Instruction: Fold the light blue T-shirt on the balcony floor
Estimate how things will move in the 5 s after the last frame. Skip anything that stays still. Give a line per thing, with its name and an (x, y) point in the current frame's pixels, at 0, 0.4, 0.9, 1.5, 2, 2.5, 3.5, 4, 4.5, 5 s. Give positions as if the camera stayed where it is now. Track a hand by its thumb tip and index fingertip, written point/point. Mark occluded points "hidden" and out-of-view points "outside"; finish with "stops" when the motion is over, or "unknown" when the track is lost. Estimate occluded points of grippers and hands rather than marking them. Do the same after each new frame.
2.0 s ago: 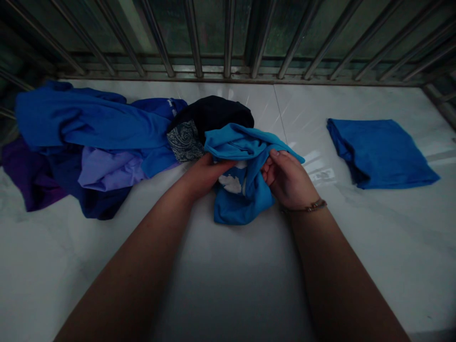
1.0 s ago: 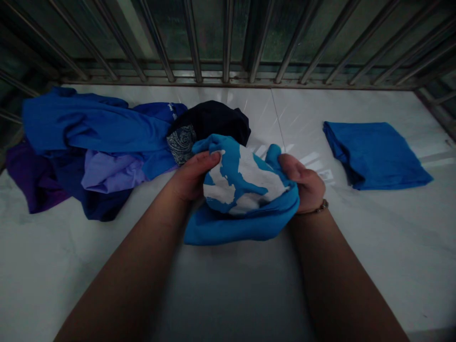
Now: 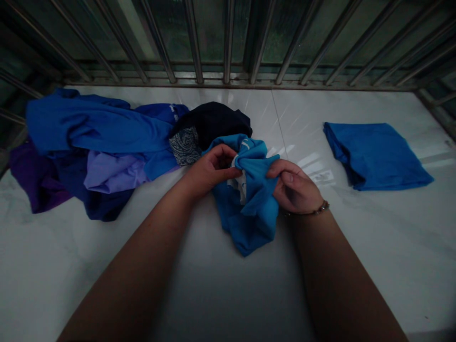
light blue T-shirt with white print: (246, 190) (248, 188) (248, 185) (253, 175) (244, 206) (255, 185) (274, 152) (268, 155) (265, 163) (265, 163)
left hand: (245, 174)/(234, 160) (242, 166)/(226, 164) (233, 162)/(217, 162) (205, 142)/(195, 155) (205, 177)/(197, 173) (220, 152)/(211, 156) (247, 187)/(239, 159) (245, 178)/(239, 149) (243, 167)/(229, 170) (245, 175)/(233, 154)
right hand: (283, 174)/(269, 174) (292, 159)/(278, 168) (300, 145)/(285, 157) (337, 138)/(328, 147) unknown

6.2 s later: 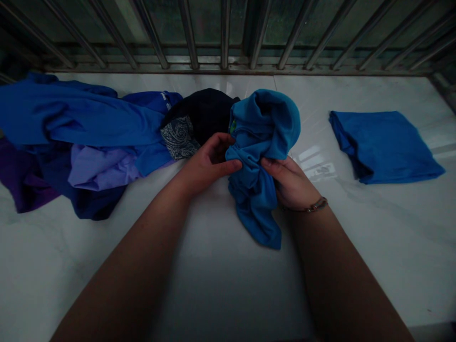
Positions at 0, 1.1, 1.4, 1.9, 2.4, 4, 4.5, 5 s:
light blue T-shirt with white print: (262, 157) (262, 155) (264, 151) (279, 169) (252, 163) (266, 162) (179, 86) (201, 97)
left hand: (244, 165)/(236, 143) (240, 152)/(236, 144) (248, 189)/(242, 135) (242, 194)/(246, 163) (226, 180)/(232, 176) unknown
right hand: (259, 160)/(249, 150) (256, 156)/(248, 150) (264, 159)/(249, 148) (312, 130)/(285, 134) (284, 159)/(274, 115) (268, 160)/(269, 144) (257, 163)/(245, 152) (254, 163)/(243, 144)

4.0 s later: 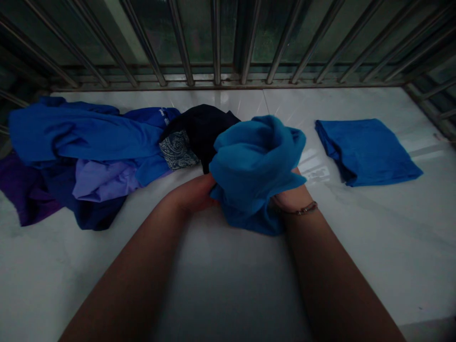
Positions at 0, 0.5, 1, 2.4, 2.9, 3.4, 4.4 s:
light blue T-shirt with white print: (255, 171) (175, 109) (195, 114) (193, 113) stops
right hand: (256, 169)/(258, 154) (247, 172)/(237, 161) (245, 172)/(235, 155) (232, 174)/(248, 184) (231, 173)/(246, 184) stops

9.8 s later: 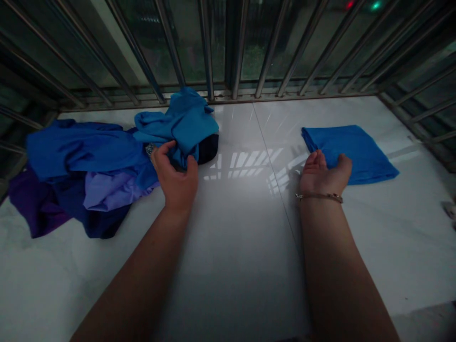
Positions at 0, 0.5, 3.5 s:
light blue T-shirt with white print: (182, 123) (192, 137) (192, 137)
medium blue shirt: (351, 153) (351, 153) (174, 138)
left hand: (192, 157)/(177, 144) (229, 175)/(228, 171) (185, 161)/(174, 149)

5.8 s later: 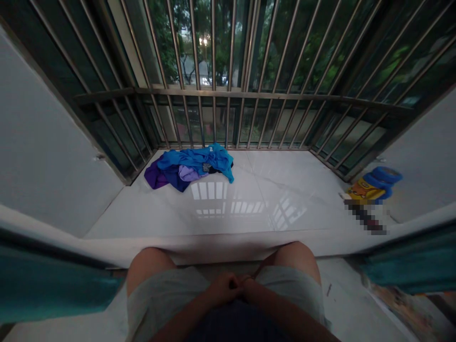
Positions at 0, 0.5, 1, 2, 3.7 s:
black garment with paisley patch: (211, 169) (211, 169) (211, 169) (211, 169) (251, 209)
left hand: (242, 293)/(239, 292) (246, 297)/(237, 300) (246, 300)/(250, 298) (241, 186)/(246, 185) (244, 223)/(246, 205)

